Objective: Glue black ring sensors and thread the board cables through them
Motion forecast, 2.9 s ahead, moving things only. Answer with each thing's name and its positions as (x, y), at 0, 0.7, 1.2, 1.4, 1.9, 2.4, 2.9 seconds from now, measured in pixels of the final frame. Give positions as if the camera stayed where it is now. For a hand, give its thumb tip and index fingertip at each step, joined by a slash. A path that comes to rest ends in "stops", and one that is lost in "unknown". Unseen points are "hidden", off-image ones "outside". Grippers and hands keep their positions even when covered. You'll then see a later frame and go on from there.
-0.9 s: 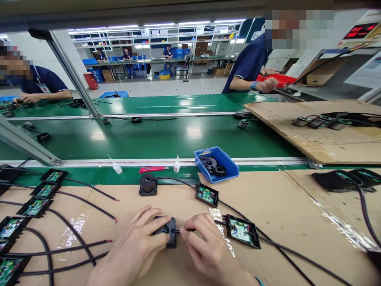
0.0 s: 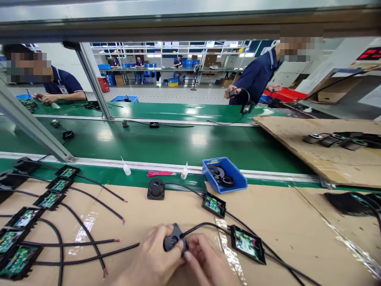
black ring sensor: (174, 239) (176, 249) (176, 254) (175, 258) (175, 253) stops
black-cased circuit board with cables: (248, 244) (242, 235) (240, 240) (241, 245) (235, 235) (242, 245) (242, 245)
left hand: (176, 248)/(180, 243) (181, 234)/(176, 235) (174, 236)/(180, 227) (173, 245)/(179, 231) (176, 246)/(181, 243) (181, 237)/(177, 237) (188, 238)/(179, 238)
right hand: (189, 249)/(184, 245) (179, 237)/(170, 245) (181, 248)/(168, 233) (180, 260)/(169, 238) (182, 260)/(171, 242) (185, 269)/(176, 241) (188, 281)/(173, 261)

